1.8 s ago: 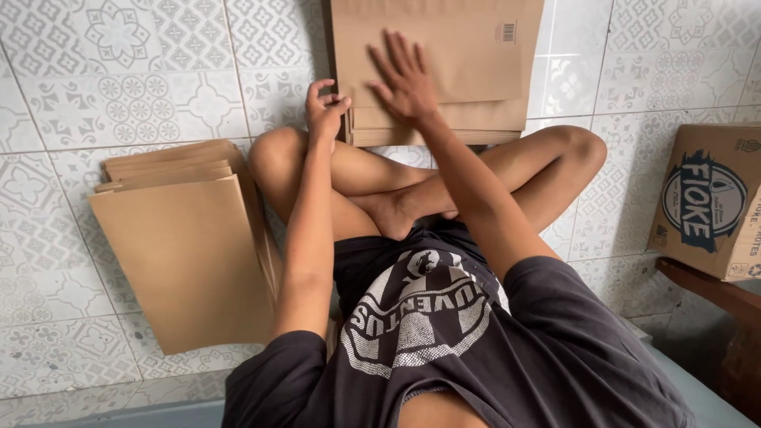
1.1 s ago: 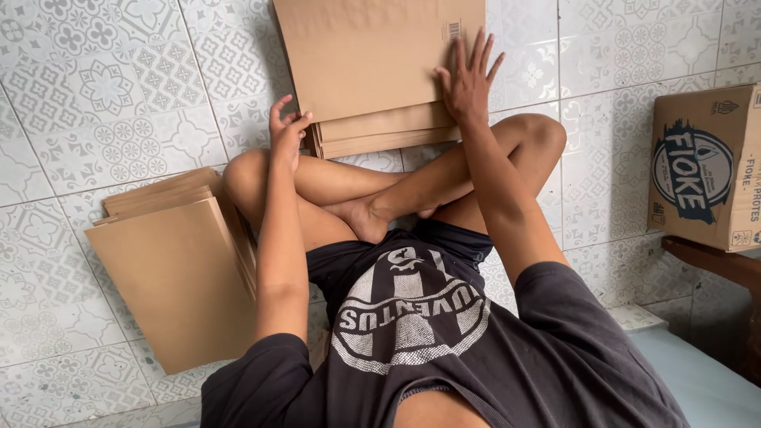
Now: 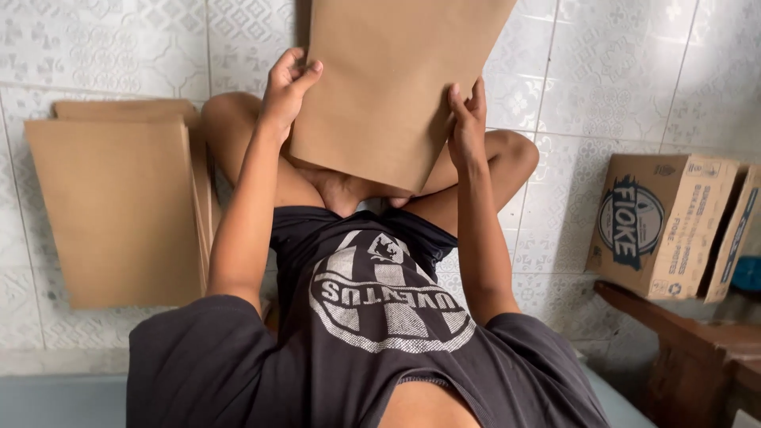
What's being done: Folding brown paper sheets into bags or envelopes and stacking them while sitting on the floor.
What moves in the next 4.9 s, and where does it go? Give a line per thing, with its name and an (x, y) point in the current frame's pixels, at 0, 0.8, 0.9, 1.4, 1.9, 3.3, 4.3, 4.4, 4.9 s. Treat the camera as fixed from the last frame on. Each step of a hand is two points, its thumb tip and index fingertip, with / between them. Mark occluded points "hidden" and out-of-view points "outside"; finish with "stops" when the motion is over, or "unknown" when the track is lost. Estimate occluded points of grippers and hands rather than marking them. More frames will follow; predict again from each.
brown paper envelope: (390, 83) (204, 145) (201, 154) (191, 173) (214, 177) (223, 200) (227, 198) (228, 195) (187, 186)
left hand: (320, 67)/(318, 56) (132, 142)/(135, 146) (136, 147)/(136, 149) (118, 200)/(86, 211) (169, 231)/(157, 247) (185, 201)/(160, 198) (173, 194)/(159, 193) (170, 194)/(163, 193) (151, 179)/(108, 161)
right hand: (453, 88)/(461, 63) (268, 176)/(253, 123) (261, 185)/(244, 133) (201, 115)/(185, 87) (219, 106)/(217, 64) (239, 186)/(221, 153) (246, 179)/(279, 152) (253, 175)/(278, 159) (226, 166)/(255, 137)

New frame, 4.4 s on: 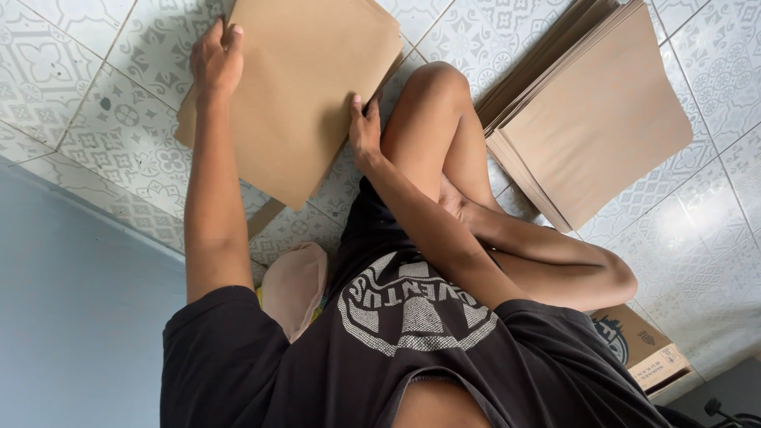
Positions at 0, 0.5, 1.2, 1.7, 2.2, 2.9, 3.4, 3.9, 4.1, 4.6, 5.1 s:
brown paper envelope: (303, 89) (301, 66) (331, 21) stops
brown paper envelope: (597, 117) (597, 117) (585, 106) (591, 101) (597, 103) (597, 107) (603, 111) (634, 129) (625, 126) (614, 124) (615, 120)
left hand: (236, 31)/(221, 18) (240, 5)/outside (515, 72)/(528, 39) (513, 68)/(533, 40) (522, 69)/(538, 44) (531, 75)/(548, 66) (521, 84)/(558, 54) (560, 85)/(598, 58) (550, 87)/(580, 63) (541, 97)/(576, 66) (545, 85)/(562, 62)
right hand: (354, 97)/(376, 94) (361, 81)/(391, 66) (587, 167)/(602, 174) (584, 158)/(604, 160) (588, 159)/(618, 152) (592, 159)/(607, 149) (582, 171)/(613, 154) (614, 194)/(643, 174) (607, 190)/(632, 175) (596, 187)/(627, 164) (607, 184)/(622, 175)

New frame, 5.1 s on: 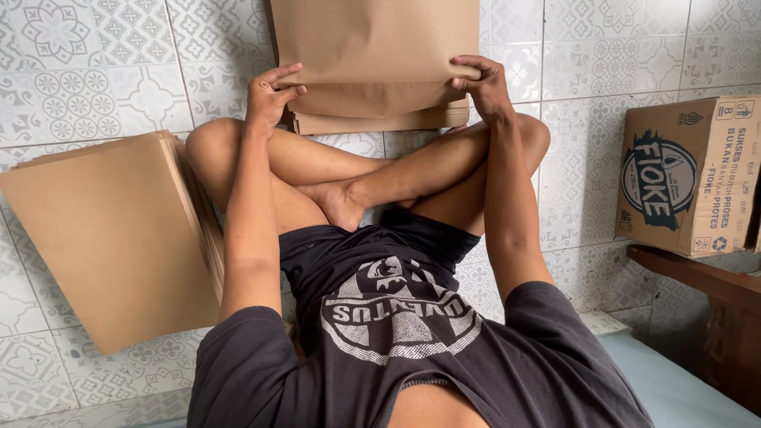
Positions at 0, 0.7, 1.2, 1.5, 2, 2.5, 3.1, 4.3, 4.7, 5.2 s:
left hand: (306, 91)/(298, 66) (306, 87)/(305, 76) (310, 89)/(307, 77) (309, 90)/(305, 79) (306, 87)/(300, 73) (307, 91)/(301, 75) (306, 90)/(300, 74) (312, 92)/(299, 72) (291, 85)/(305, 64) (297, 90)/(274, 58)
right hand: (450, 81)/(453, 61) (429, 82)/(446, 42) (353, 113)/(351, 64) (423, 67)/(455, 35) (443, 88)/(452, 37) (443, 83)/(453, 35) (442, 82)/(460, 35) (441, 84)/(456, 46) (444, 80)/(449, 57) (442, 86)/(446, 66)

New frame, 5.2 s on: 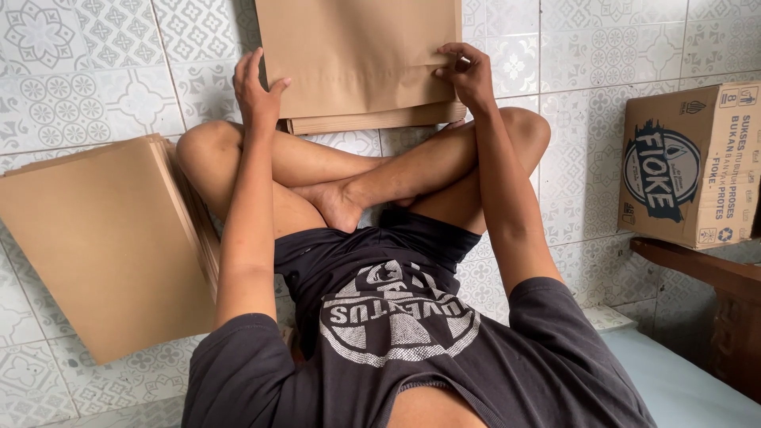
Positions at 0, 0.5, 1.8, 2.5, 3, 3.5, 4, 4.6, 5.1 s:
left hand: (288, 84)/(263, 52) (285, 85)/(263, 49) (289, 70)/(291, 67) (305, 77)/(310, 71) (299, 75)/(306, 74) (299, 79)/(309, 77) (303, 76)/(303, 77) (306, 80)/(311, 70) (323, 91)/(330, 76)
right hand: (435, 77)/(439, 55) (439, 73)/(439, 51) (427, 80)/(430, 39) (424, 79)/(445, 25) (426, 77)/(437, 46) (366, 83)/(362, 61) (410, 80)/(408, 66) (409, 78)/(407, 63) (403, 86)/(393, 61)

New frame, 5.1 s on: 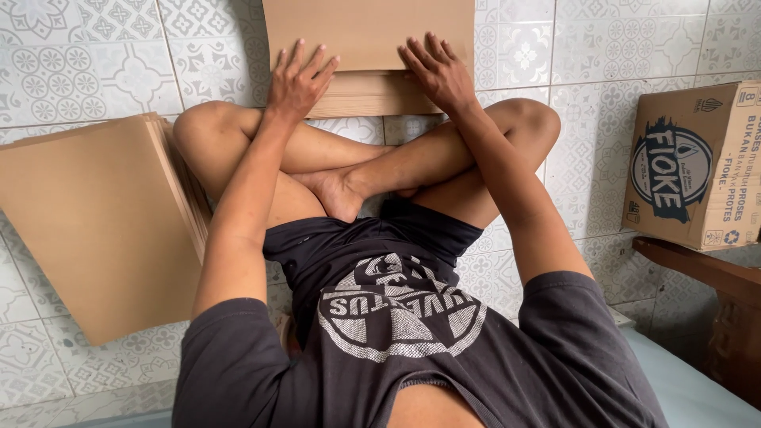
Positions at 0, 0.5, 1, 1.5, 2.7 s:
brown paper envelope: (369, 31) (367, 36) (366, 34) (368, 31) (363, 12)
left hand: (327, 76)/(334, 60) (323, 74)/(331, 59) (403, 103)/(394, 61) (288, 76)/(270, 92) (287, 83)/(287, 71)
right hand: (409, 73)/(399, 46) (420, 72)/(392, 54) (410, 87)/(391, 61) (406, 72)/(398, 49) (266, 49)/(271, 44)

